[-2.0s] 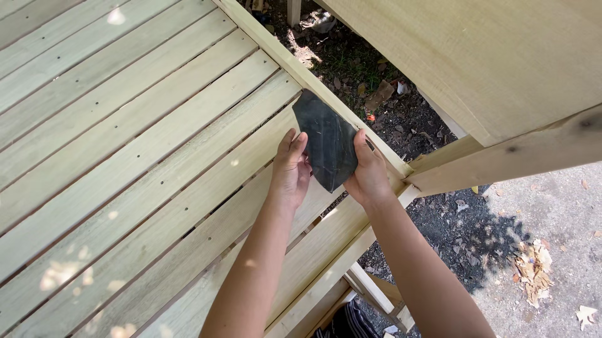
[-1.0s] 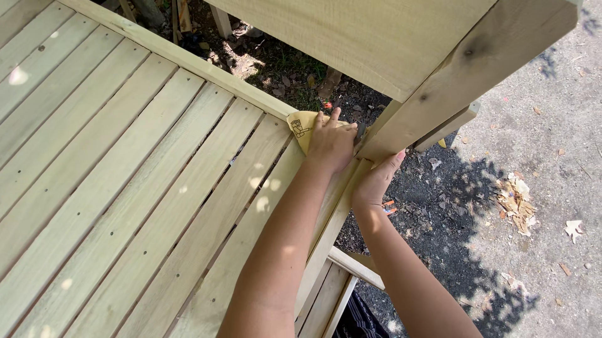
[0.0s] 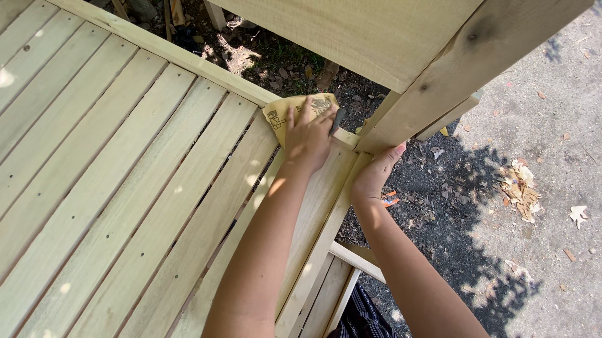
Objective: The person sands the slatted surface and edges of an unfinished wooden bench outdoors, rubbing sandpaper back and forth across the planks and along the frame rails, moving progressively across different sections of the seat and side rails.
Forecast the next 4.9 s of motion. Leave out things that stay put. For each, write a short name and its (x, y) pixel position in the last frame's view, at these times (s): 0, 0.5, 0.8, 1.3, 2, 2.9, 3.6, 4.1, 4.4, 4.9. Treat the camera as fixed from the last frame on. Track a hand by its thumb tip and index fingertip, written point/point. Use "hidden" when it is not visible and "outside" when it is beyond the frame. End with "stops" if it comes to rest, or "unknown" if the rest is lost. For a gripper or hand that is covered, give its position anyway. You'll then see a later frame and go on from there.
folded sandpaper, tan back and dark grit: (301, 117) (313, 125) (318, 127) (316, 134) (313, 134) (310, 128) (308, 129) (312, 135) (315, 138) (245, 113)
left hand: (336, 131)/(340, 125) (346, 143)/(349, 130) (347, 144)/(356, 128) (349, 148)/(356, 129) (341, 153)/(347, 139) (338, 143)/(341, 128) (342, 146)/(346, 129) (343, 151)/(349, 130) (332, 156)/(350, 131) (277, 125)/(276, 95)

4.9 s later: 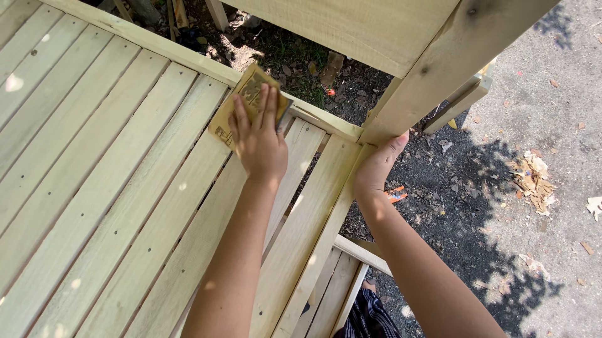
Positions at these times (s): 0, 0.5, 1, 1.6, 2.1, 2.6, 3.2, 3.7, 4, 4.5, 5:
folded sandpaper, tan back and dark grit: (249, 107) (321, 126) (256, 103) (285, 121) (219, 89) (246, 47) (183, 47) (229, 71) (179, 45) (187, 49) (244, 74)
left hand: (282, 119)/(280, 87) (335, 134)/(354, 118) (300, 115)/(303, 91) (313, 127)/(312, 109) (197, 98)/(212, 91) (182, 106)/(167, 106) (179, 111)/(150, 101) (181, 106)/(152, 98) stops
right hand: (403, 140)/(405, 122) (403, 142)/(398, 119) (405, 140)/(407, 123) (317, 143)/(325, 119) (253, 98)/(227, 89) (249, 69)/(234, 32) (180, 68)/(173, 39) (231, 94)/(225, 66) (179, 74)/(171, 43) (188, 82)/(178, 56) (247, 108)/(236, 80)

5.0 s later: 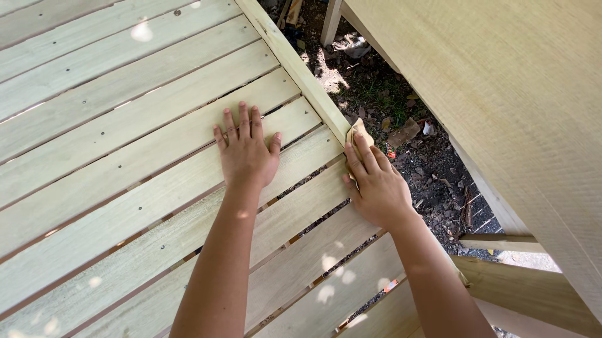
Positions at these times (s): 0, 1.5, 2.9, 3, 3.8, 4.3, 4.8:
folded sandpaper, tan back and dark grit: (360, 141) (355, 134) (354, 156) (335, 147) (315, 176) (266, 204) (248, 216)
left hand: (278, 133)/(254, 105) (282, 133)/(259, 104) (275, 158)/(254, 131) (275, 160)/(253, 133) (269, 183)/(253, 156) (209, 229)/(188, 203) (201, 230)/(183, 205)
right hand: (343, 175)/(348, 140) (337, 168)/(341, 135) (322, 188)/(327, 154) (311, 173)/(316, 141) (285, 201)/(288, 168) (244, 241)/(238, 207) (228, 255)/(223, 218)

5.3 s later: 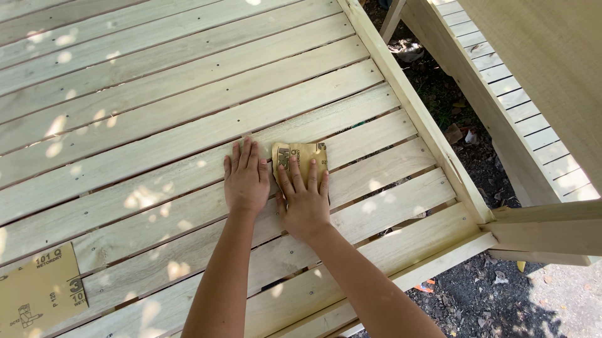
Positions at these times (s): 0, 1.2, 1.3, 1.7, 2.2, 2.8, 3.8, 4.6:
folded sandpaper, tan back and dark grit: (300, 165) (366, 217) (397, 215) (348, 226) (370, 225) (367, 225) (398, 198) (315, 244)
left hand: (264, 157)/(253, 139) (278, 175)/(273, 152) (278, 175)/(273, 152) (279, 175)/(273, 151) (280, 176)/(273, 151) (281, 177)/(274, 152) (292, 189)/(289, 166) (326, 272)/(347, 249)
right hand: (281, 193)/(285, 162) (320, 213)/(340, 189) (353, 201)/(378, 184) (305, 222)/(334, 204) (321, 217)/(353, 203) (323, 212)/(356, 200) (370, 185)/(388, 173) (443, 259)/(469, 252)

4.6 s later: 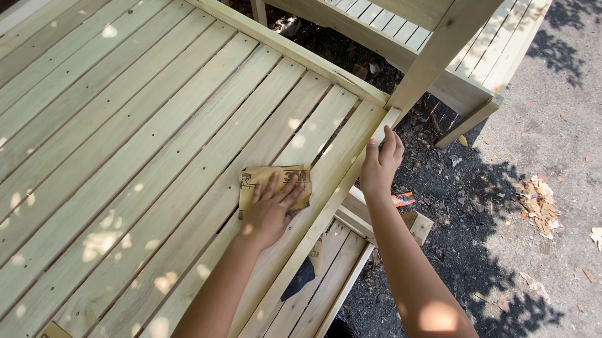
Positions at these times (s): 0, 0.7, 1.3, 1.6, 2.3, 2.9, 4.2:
folded sandpaper, tan back and dark grit: (275, 188) (261, 204) (304, 172) (295, 193) (314, 175) (318, 167) (295, 201)
left hand: (295, 203)/(301, 177) (289, 218)/(294, 193) (329, 192)/(338, 171) (319, 217)/(331, 197) (340, 196)/(351, 178) (343, 186)/(354, 167) (323, 225)/(336, 201)
right hand: (370, 141)/(385, 126) (350, 149)/(374, 132) (358, 154)/(384, 139) (359, 172)/(384, 159) (367, 177)/(382, 163) (361, 181)/(379, 166) (362, 182)/(378, 167)

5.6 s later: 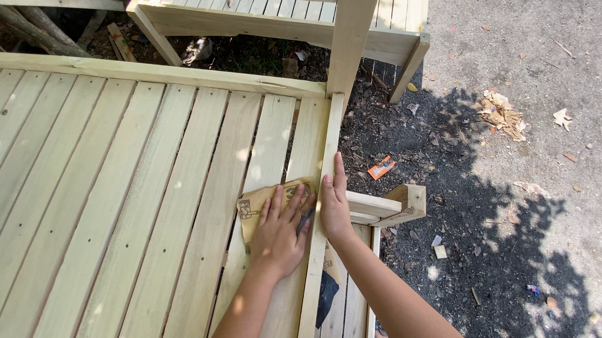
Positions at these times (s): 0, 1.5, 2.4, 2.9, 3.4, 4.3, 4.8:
folded sandpaper, tan back and dark grit: (275, 208) (306, 131) (296, 180) (293, 183) (299, 178) (299, 154) (297, 181)
left hand: (310, 221)/(313, 194) (346, 121)/(327, 97) (339, 181)/(323, 148) (335, 187)/(318, 157) (344, 179)/(326, 147) (341, 145)/(325, 118) (339, 175)/(322, 144)
right hand: (328, 176)/(337, 155) (382, 161)/(381, 140) (369, 170)/(380, 147) (372, 167)/(382, 141) (372, 167)/(384, 142) (369, 171)/(380, 149) (369, 171)/(381, 150)

